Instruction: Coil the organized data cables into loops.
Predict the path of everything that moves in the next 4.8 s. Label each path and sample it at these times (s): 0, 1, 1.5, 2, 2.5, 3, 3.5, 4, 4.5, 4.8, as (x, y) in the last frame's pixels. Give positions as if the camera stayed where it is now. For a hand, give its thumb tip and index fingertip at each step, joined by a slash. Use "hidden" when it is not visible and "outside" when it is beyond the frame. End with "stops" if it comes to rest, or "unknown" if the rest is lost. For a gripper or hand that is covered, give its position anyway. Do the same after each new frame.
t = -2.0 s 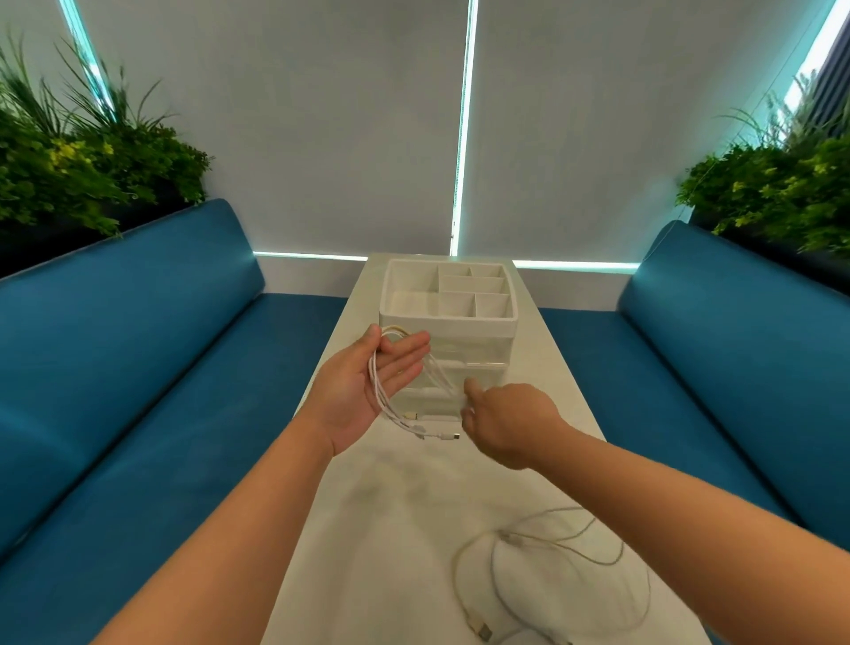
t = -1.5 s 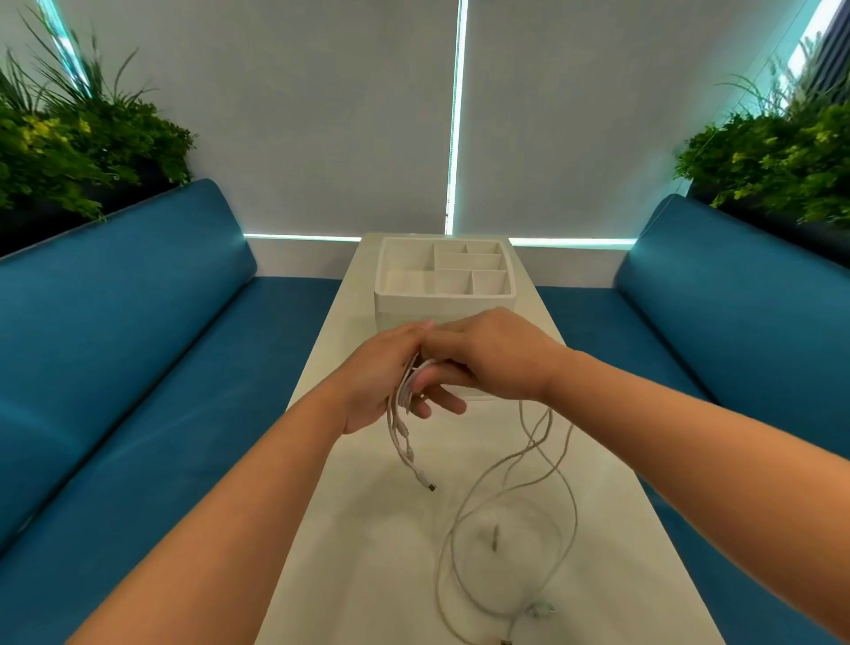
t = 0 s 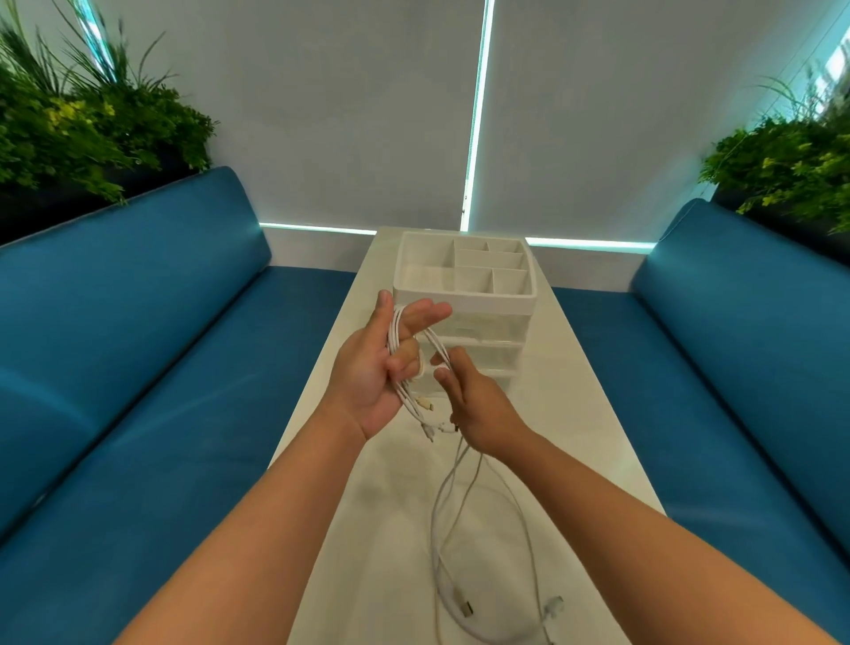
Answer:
bundle of white data cables: (432, 366) (416, 380) (453, 410) (448, 425) (432, 413) (435, 420) (460, 410) (456, 396) (414, 378) (391, 399)
left hand: (386, 296)/(432, 307) (439, 364)/(431, 352) (452, 382)/(446, 439) (421, 359)/(422, 413) (393, 360)/(432, 396) (412, 354)/(464, 397) (441, 367)/(483, 400) (432, 323)/(425, 375) (359, 322)/(409, 336) (355, 338)/(388, 342)
right hand: (434, 363)/(431, 367) (423, 425)/(428, 415) (441, 414)/(454, 398) (435, 362)/(444, 375) (422, 371)/(437, 404) (426, 375)/(438, 401) (442, 369)/(464, 387) (454, 360)/(467, 377) (449, 399)/(464, 390) (426, 432)/(418, 402)

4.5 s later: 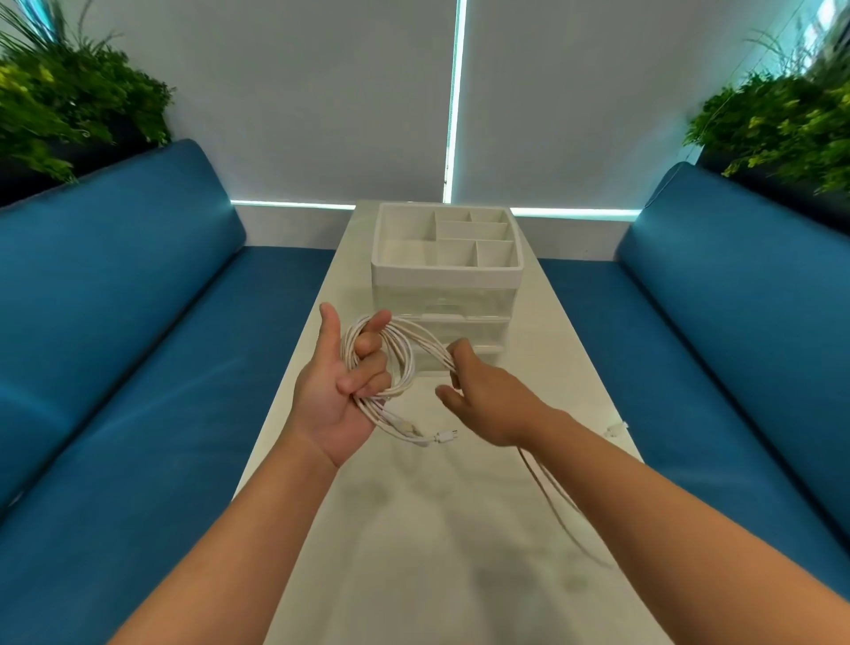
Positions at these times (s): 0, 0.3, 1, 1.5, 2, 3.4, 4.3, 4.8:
bundle of white data cables: (396, 362) (372, 384) (422, 390) (449, 421) (442, 406) (437, 422) (442, 424) (454, 404)
left hand: (331, 304)/(387, 317) (330, 321)/(367, 324) (400, 315)/(476, 412) (427, 333)/(422, 405) (404, 325)/(430, 383) (417, 364)/(469, 370) (447, 359)/(448, 398) (455, 357)/(474, 377)
right hand: (434, 381)/(450, 371) (411, 416)/(402, 385) (401, 410)/(429, 382) (416, 371)/(423, 358) (402, 342)/(437, 375) (403, 352)/(441, 390) (439, 378)/(431, 391) (443, 349)/(452, 368)

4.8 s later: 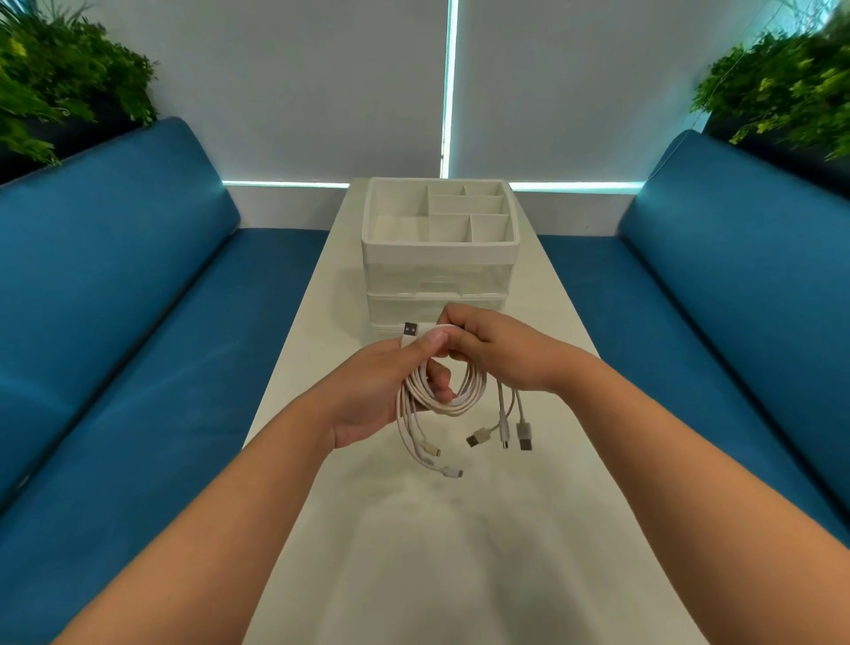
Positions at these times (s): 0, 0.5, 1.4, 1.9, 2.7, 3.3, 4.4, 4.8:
bundle of white data cables: (445, 383) (441, 383) (449, 384) (435, 373) (431, 406) (438, 405) (441, 381) (450, 375)
left hand: (445, 336)/(466, 355) (440, 357)/(447, 357) (450, 328)/(449, 360) (418, 321)/(429, 341) (412, 355)/(415, 385) (418, 358)/(427, 388) (417, 338)/(436, 360) (422, 334)/(444, 359)
right hand: (433, 327)/(442, 347) (426, 335)/(436, 348) (434, 335)/(439, 348) (436, 323)/(424, 338) (462, 391)/(455, 404) (481, 359)/(464, 357) (461, 342)/(445, 342) (459, 335)/(445, 332)

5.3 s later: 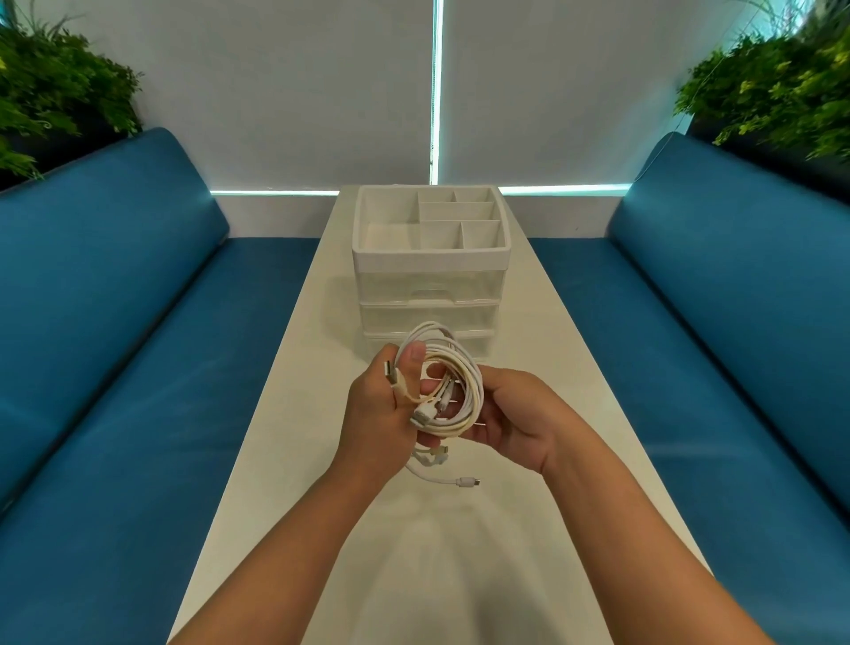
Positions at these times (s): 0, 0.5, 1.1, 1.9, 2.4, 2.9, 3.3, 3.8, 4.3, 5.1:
bundle of white data cables: (441, 386) (427, 376) (421, 384) (400, 374) (410, 379) (406, 385) (408, 375) (402, 367) (416, 369) (426, 380)
left hand: (414, 341)/(435, 359) (397, 332)/(415, 357) (394, 337)/(408, 364) (380, 328)/(383, 358) (398, 323)/(409, 363) (410, 341)/(413, 357) (404, 331)/(401, 359) (390, 322)/(389, 351) (397, 325)/(405, 353) (411, 330)/(413, 362)
right hand: (449, 378)/(430, 383) (438, 346)/(416, 369) (428, 380)/(418, 399) (407, 400)/(401, 396) (423, 409)/(413, 398) (426, 414)/(420, 404) (415, 424)/(412, 410) (427, 414)/(418, 381) (416, 382)/(411, 337) (431, 397)/(424, 325)

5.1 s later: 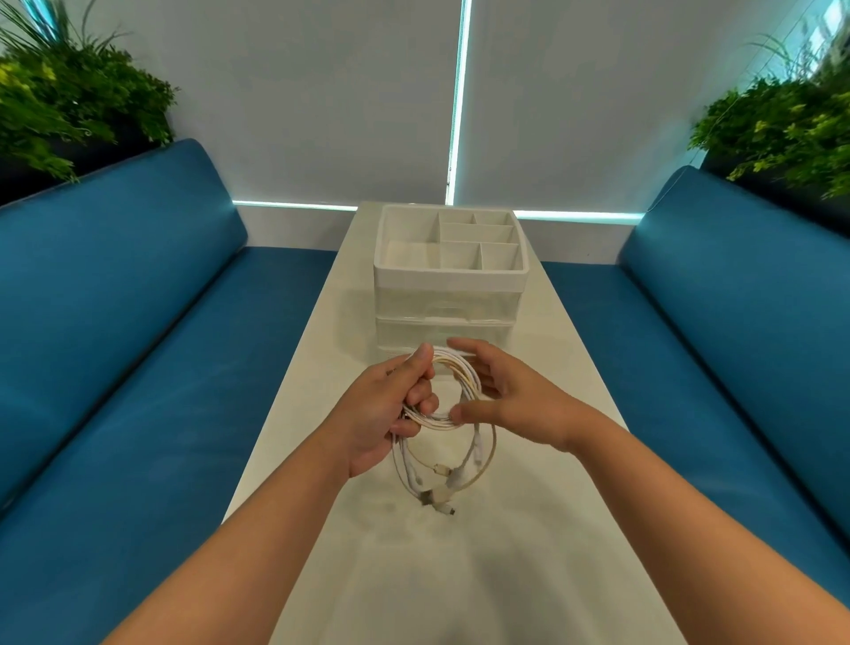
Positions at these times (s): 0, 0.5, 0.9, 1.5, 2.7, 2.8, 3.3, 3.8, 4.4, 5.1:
bundle of white data cables: (444, 396) (447, 437) (454, 436) (453, 428) (453, 491) (453, 489) (470, 476) (469, 474) (470, 476) (460, 467)
left hand: (433, 346)/(432, 378) (446, 346)/(468, 390) (447, 328)/(456, 399) (462, 407)/(450, 425) (428, 451)/(425, 459) (429, 448)/(423, 454) (437, 455)/(435, 469) (423, 417)/(437, 408) (438, 447)/(449, 455) (422, 420)/(437, 439)
right hand: (448, 414)/(443, 342) (435, 420)/(420, 394) (447, 407)/(458, 415) (464, 395)/(454, 408) (452, 471)/(466, 472) (454, 467)/(467, 469) (470, 448)/(470, 456) (462, 449)/(472, 457) (466, 447)/(463, 456) (479, 439)/(470, 432)

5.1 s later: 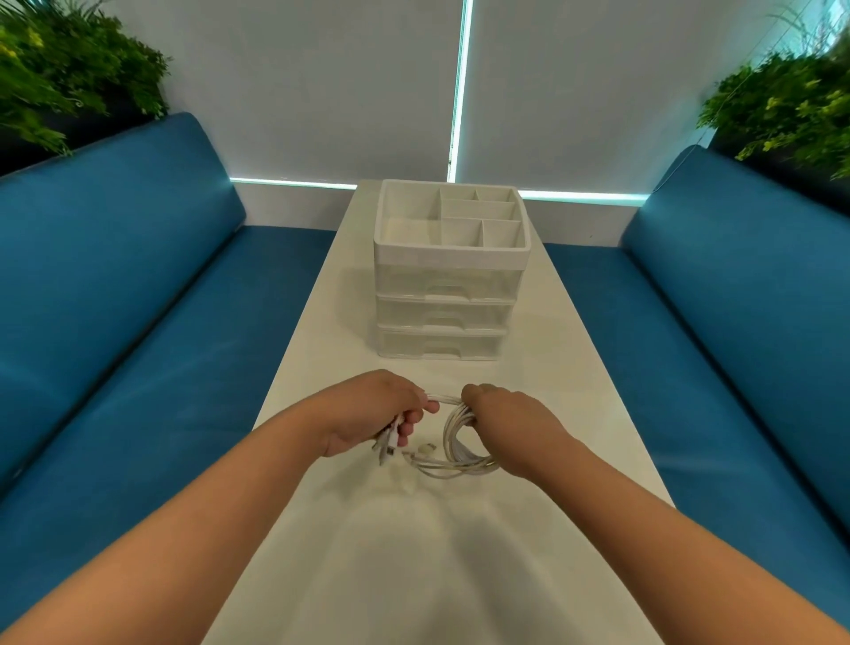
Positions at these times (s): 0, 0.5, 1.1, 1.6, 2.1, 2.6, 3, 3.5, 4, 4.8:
bundle of white data cables: (460, 442) (449, 436) (446, 401) (468, 392) (462, 373) (461, 383) (465, 363) (445, 377) (459, 388) (459, 380)
left hand: (423, 395)/(437, 414) (418, 396)/(434, 407) (416, 384)/(436, 348) (463, 370)/(474, 331) (444, 368)/(450, 338) (439, 391)/(442, 366) (459, 389)/(442, 407) (426, 369)/(443, 373) (444, 367)/(463, 367) (442, 350)/(458, 367)
right hand: (479, 414)/(470, 408) (467, 422)/(466, 407) (451, 394)/(445, 404) (466, 374)/(462, 389) (474, 358)/(467, 362) (468, 370)/(454, 357) (490, 346)/(474, 326) (460, 364)/(446, 344) (477, 352)/(453, 338) (447, 361)/(476, 336)

